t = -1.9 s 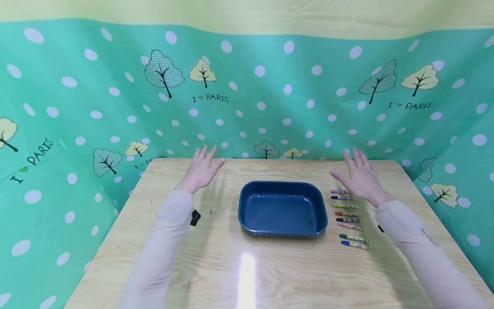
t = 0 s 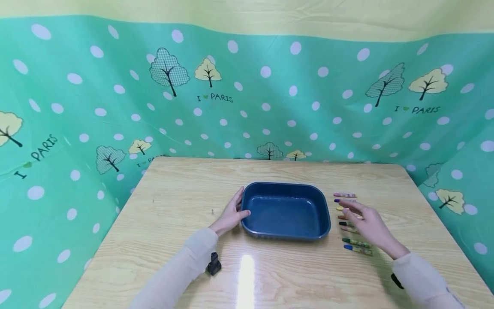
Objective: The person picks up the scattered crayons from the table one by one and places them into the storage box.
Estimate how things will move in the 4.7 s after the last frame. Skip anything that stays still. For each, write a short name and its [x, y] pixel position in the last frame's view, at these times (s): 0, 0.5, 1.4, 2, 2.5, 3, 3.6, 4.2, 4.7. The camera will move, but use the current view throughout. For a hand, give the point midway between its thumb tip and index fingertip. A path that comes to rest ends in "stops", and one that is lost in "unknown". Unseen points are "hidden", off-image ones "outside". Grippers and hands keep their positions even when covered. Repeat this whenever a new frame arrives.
pink crayon: [345, 195] [345, 195] [345, 195] [342, 195] [344, 193] [337, 183] [315, 184] [297, 191] [292, 194]
right hand: [341, 207] [353, 188] [342, 194] [343, 196] [344, 194] [337, 184] [315, 185] [298, 192] [291, 196]

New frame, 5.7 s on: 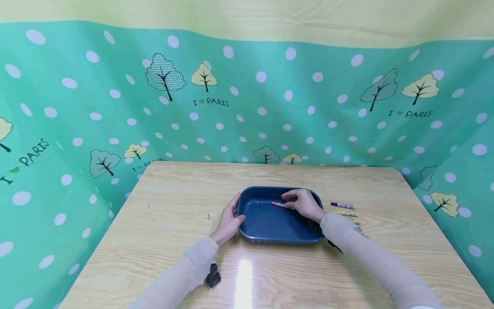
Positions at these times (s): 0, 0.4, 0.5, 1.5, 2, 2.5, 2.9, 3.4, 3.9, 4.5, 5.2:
purple crayon: [342, 205] [342, 205] [342, 205] [342, 205] [342, 205] [342, 205] [339, 206] [339, 202] [333, 194] [318, 187] [295, 196]
right hand: [281, 202] [280, 201] [280, 201] [316, 184] [335, 189] [338, 197] [338, 203] [338, 203] [333, 194] [318, 187] [291, 197]

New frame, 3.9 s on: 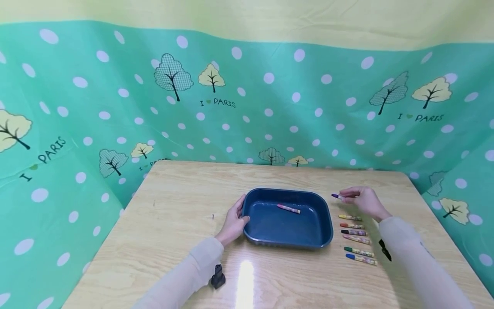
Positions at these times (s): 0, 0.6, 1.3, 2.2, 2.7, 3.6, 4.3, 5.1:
purple crayon: [340, 197] [325, 190] [301, 199] [288, 209] [286, 214] stops
right hand: [340, 197] [325, 190] [297, 199] [284, 210] [283, 209] [291, 199] [329, 198] [348, 212]

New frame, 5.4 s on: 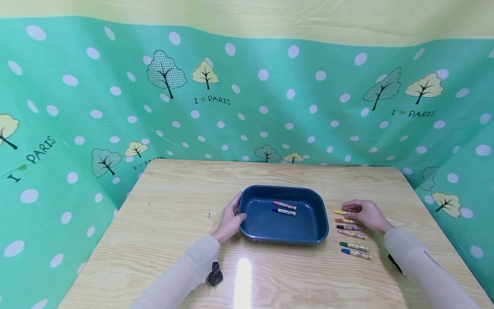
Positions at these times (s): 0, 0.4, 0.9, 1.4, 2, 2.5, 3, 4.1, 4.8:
yellow crayon: [343, 213] [343, 211] [341, 201] [326, 194] [300, 195] [284, 200] [282, 203] [282, 206] [284, 207]
right hand: [342, 213] [342, 213] [341, 202] [327, 194] [299, 196] [284, 200] [281, 204] [281, 201] [317, 194]

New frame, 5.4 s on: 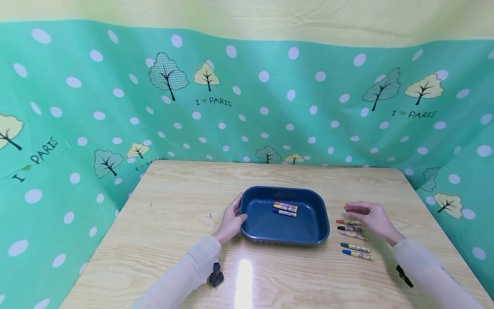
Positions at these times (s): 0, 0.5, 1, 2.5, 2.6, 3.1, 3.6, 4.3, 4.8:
orange crayon: [349, 222] [349, 222] [345, 220] [309, 193] [306, 194] [290, 200] [283, 204] stops
right hand: [346, 211] [348, 220] [347, 222] [312, 193] [308, 194] [291, 200] [285, 205] stops

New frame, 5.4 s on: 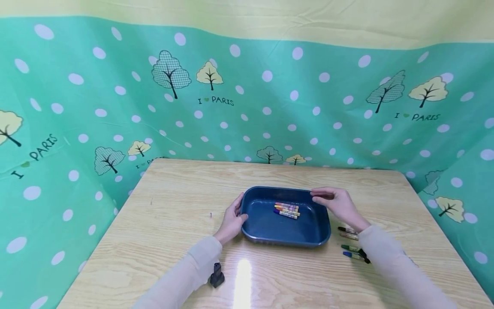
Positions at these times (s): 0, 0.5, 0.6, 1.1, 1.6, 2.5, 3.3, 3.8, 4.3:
black crayon: [347, 230] [347, 230] [347, 230] [347, 230] [349, 230] [348, 219] [324, 198] [290, 204] [283, 212]
right hand: [311, 195] [341, 203] [345, 207] [352, 220] [349, 226] [347, 220] [321, 197] [287, 204] [279, 212]

